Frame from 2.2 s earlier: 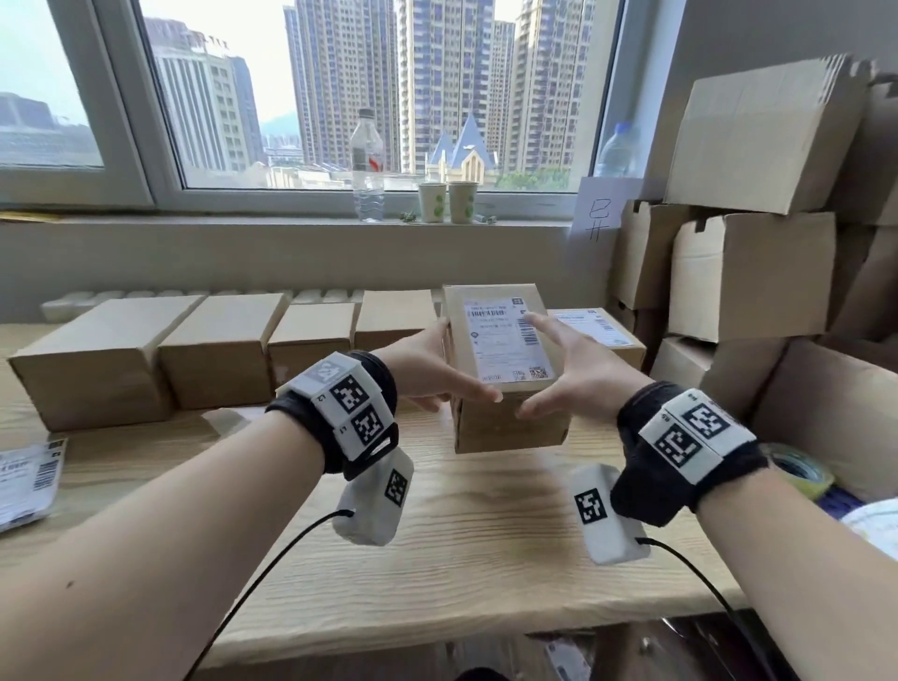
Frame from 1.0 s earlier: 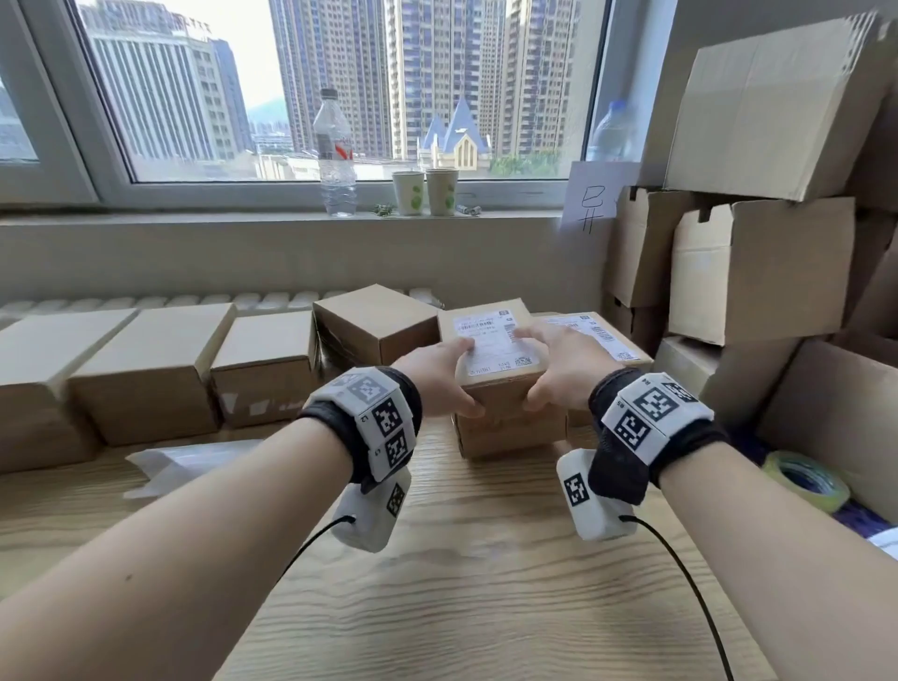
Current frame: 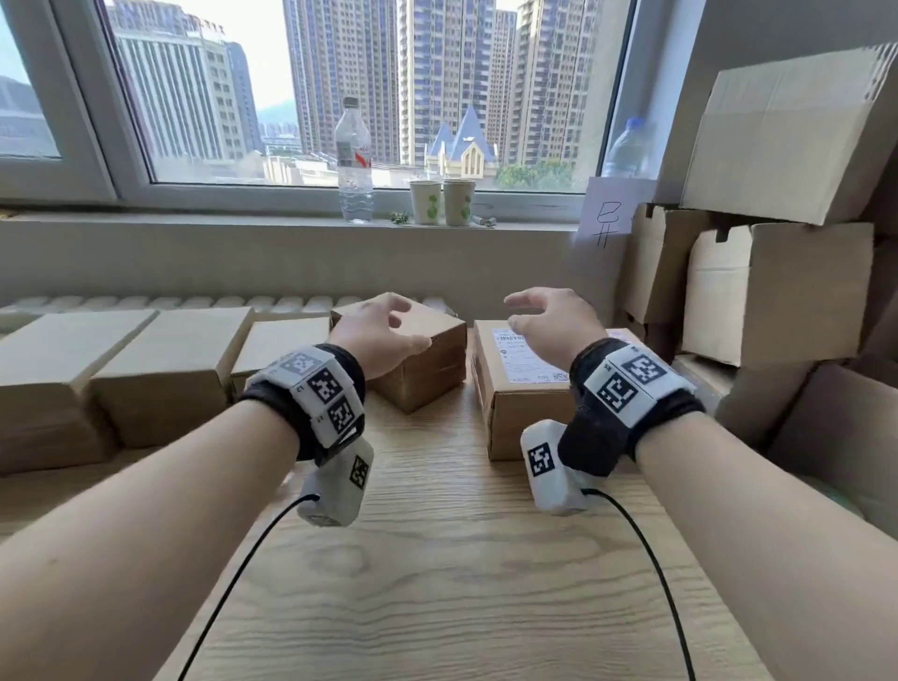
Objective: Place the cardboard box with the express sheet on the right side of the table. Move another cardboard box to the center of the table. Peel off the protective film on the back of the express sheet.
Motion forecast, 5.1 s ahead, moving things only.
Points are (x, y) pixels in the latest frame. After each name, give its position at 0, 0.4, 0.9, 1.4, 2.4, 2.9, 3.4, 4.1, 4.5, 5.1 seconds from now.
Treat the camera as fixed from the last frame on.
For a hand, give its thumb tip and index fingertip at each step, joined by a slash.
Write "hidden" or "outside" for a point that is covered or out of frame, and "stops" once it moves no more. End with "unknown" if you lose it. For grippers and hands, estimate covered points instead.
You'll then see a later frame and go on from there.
medium cardboard box: (414, 358) (414, 358) (385, 345) (383, 317) (371, 482) (349, 522) stops
printed express sheet: outside outside outside outside outside outside outside outside outside (12, 507)
left hand: (431, 339)/(411, 310) (372, 324)/(357, 315) (380, 329)/(369, 334) (369, 310)/(362, 309) (347, 403)/(333, 428) (212, 362)/(207, 382) outside outside outside outside
right hand: (514, 316)/(501, 299) (431, 324)/(432, 310) (422, 320)/(439, 316) (406, 309)/(422, 310) (421, 421)/(442, 432) (344, 362)/(333, 361) outside (0, 508)/outside (15, 498)/outside (59, 433)/(56, 446)

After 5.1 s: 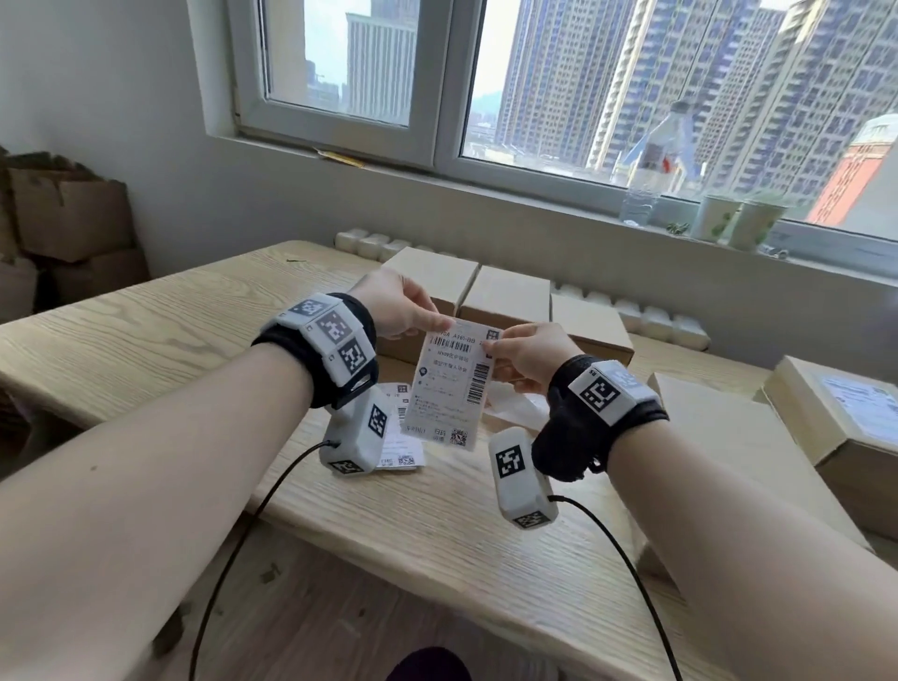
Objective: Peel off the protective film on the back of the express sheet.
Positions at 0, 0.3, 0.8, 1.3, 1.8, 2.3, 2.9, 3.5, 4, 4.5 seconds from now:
printed express sheet: (450, 383) (517, 370) (600, 374) (650, 377) (654, 392) (601, 378) (615, 385) (625, 382) (652, 345) (703, 366)
white backing film: hidden hidden hidden hidden hidden hidden hidden hidden (564, 374) (533, 508)
left hand: (456, 322)/(436, 322) (495, 303)/(482, 309) (563, 303)/(552, 306) (604, 294)/(602, 302) (622, 306)/(619, 313) (618, 306)/(616, 313) (630, 313)/(624, 319) (612, 322)/(616, 335) (483, 373)/(485, 393) (568, 330)/(535, 337)
right hand: (482, 342)/(482, 351) (540, 318)/(544, 322) (641, 322)/(647, 318) (633, 333)/(634, 333) (620, 327)/(621, 326) (619, 318)/(619, 320) (627, 315)/(621, 324) (648, 337)/(638, 350) (718, 329)/(707, 334) (759, 303)/(757, 306)

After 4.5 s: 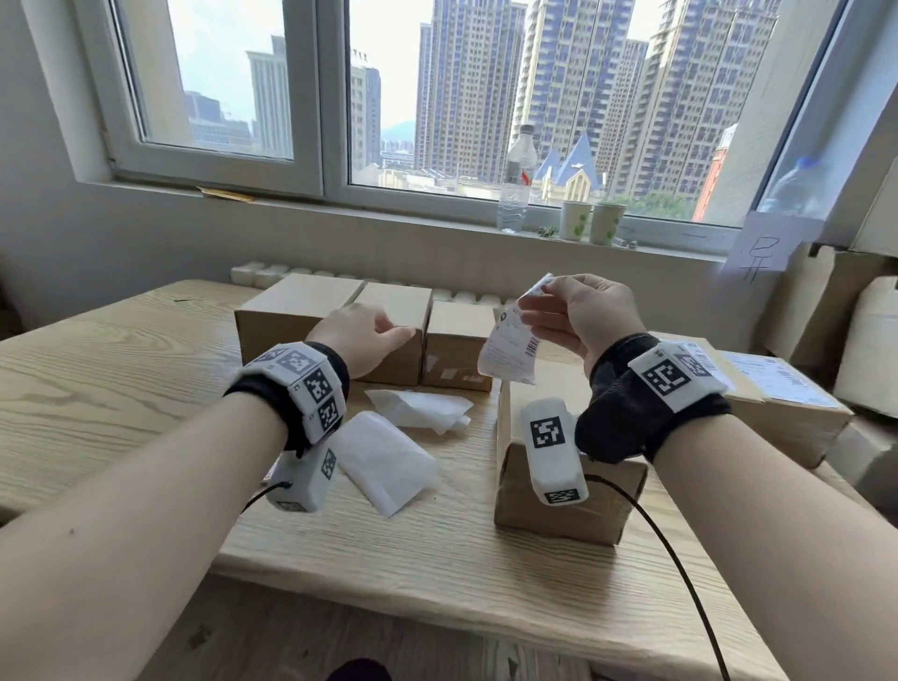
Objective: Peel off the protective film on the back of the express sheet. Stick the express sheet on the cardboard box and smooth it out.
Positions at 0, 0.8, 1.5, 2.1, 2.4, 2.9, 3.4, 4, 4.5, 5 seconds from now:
printed express sheet: (512, 340) (602, 333) (579, 384) (585, 384) (569, 393) (565, 402) (563, 404) (560, 414) stops
left hand: (415, 327)/(394, 338) (561, 351)/(552, 354) (550, 424)/(541, 358) (564, 434)/(541, 349) (545, 433)/(534, 345) (568, 438)/(519, 380) (566, 411)/(525, 361) (545, 368)/(526, 358) (542, 361)/(529, 358) (540, 359)/(526, 354)
right hand: (548, 283)/(544, 285) (612, 339)/(621, 356) (589, 428)/(597, 390) (568, 438)/(585, 367) (585, 445)/(594, 365) (566, 431)/(584, 369) (572, 420)/(590, 362) (562, 379)/(584, 369) (549, 372)/(592, 383) (565, 372)/(579, 360)

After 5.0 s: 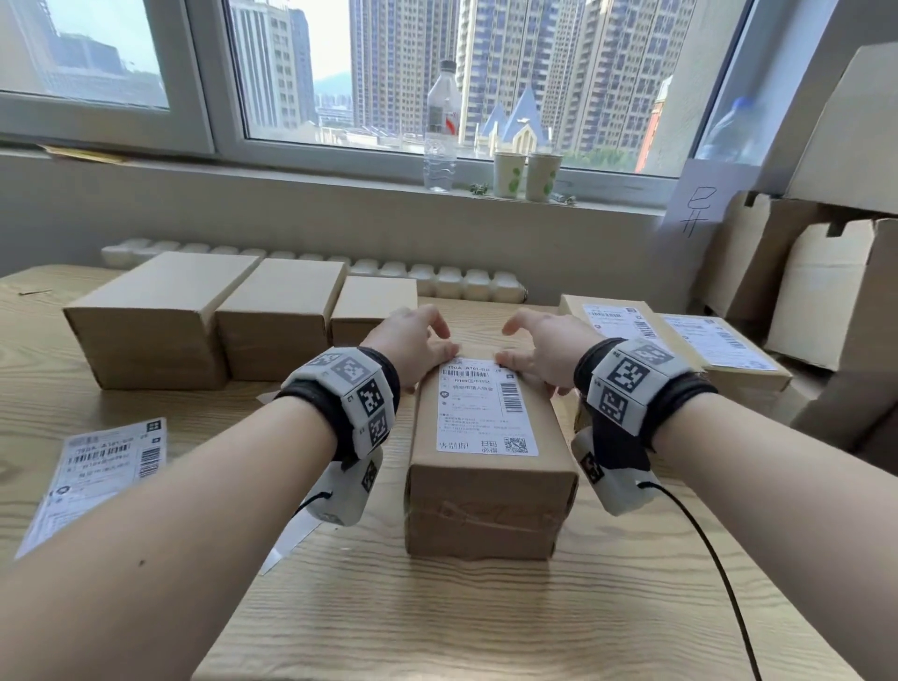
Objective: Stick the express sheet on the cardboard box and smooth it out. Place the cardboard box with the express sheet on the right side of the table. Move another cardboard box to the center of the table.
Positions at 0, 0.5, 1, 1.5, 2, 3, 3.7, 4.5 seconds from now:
medium cardboard box: (487, 456) (487, 456) (487, 458) (520, 356) (514, 351) (521, 325) stops
printed express sheet: (483, 407) (483, 407) (483, 405) (523, 309) stops
left hand: (461, 343)/(447, 336) (469, 353)/(451, 339) (477, 458)/(472, 364) (511, 362)/(500, 296) (498, 367)/(499, 319) (286, 300)/(287, 291) (368, 288)/(348, 267) (393, 282)/(369, 275)
right hand: (490, 356)/(507, 339) (491, 439)/(503, 362) (518, 497)/(502, 378) (570, 361)/(544, 306) (568, 338)/(538, 324) (368, 321)/(358, 302) (384, 305)/(405, 317) (419, 304)/(413, 306)

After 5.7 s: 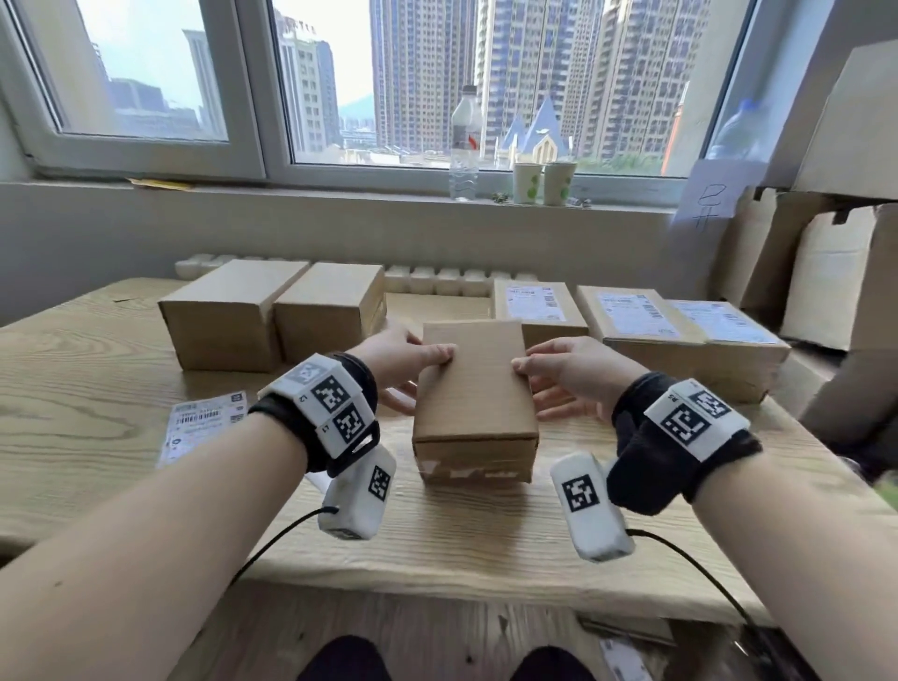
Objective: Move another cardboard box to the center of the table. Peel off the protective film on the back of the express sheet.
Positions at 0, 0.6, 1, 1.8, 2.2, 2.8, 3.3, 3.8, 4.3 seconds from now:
small cardboard box with tape marks: (474, 400) (391, 471) stops
printed express sheet: (201, 427) (201, 427) (201, 427) (202, 426) (225, 373) (324, 364) (356, 365) (357, 366) (336, 375)
left hand: (459, 344)/(434, 358) (336, 303)/(328, 309) (172, 354)/(170, 359) (195, 378)/(181, 377) (205, 317)/(183, 328) (270, 307)/(263, 315) (292, 315)/(294, 322) (297, 315)/(299, 323) (321, 300)/(320, 311)
right hand: (507, 366)/(514, 363) (416, 309)/(412, 306) (265, 353)/(265, 356) (226, 401)/(229, 384) (246, 347)/(252, 341) (339, 330)/(340, 330) (370, 329)/(371, 327) (375, 330)/(372, 329) (334, 315)/(326, 316)

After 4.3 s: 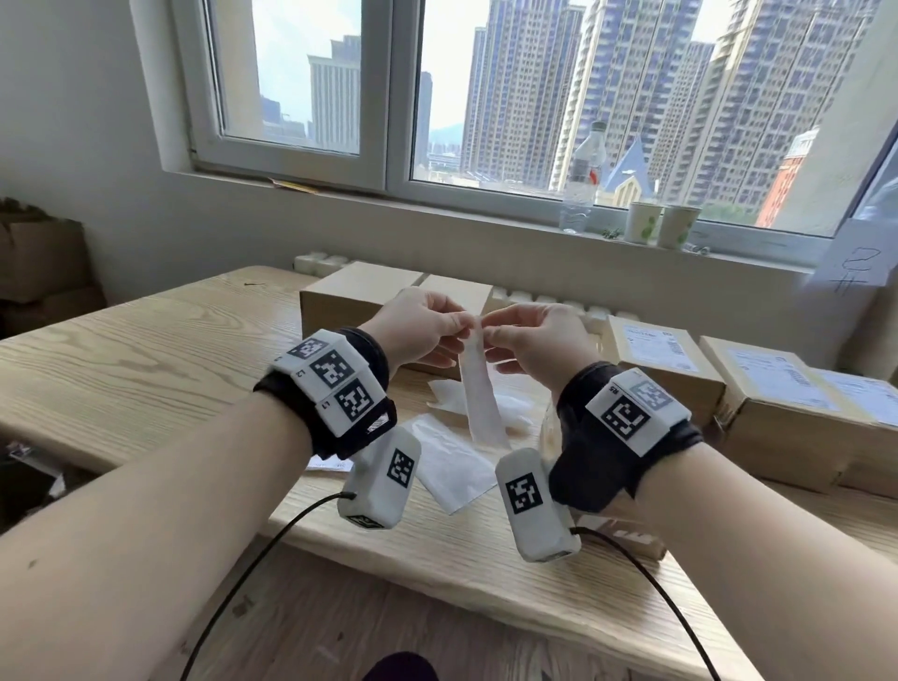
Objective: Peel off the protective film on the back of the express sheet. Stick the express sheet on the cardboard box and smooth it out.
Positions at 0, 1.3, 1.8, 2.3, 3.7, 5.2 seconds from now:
printed express sheet: (481, 389) (483, 347) (504, 343) (571, 352) (646, 352) (624, 392)
white backing film: hidden (429, 360) (419, 375) (433, 436) hidden hidden
left hand: (472, 313)/(472, 324) (393, 377)/(390, 385) (359, 397)/(344, 396) (490, 331)/(470, 335) (616, 372)/(596, 378) (610, 427)/(576, 423)
right hand: (483, 330)/(477, 330) (530, 332)/(519, 337) (570, 318)/(560, 322) (612, 313)/(602, 313) (662, 396)/(672, 397) (638, 448)/(645, 416)

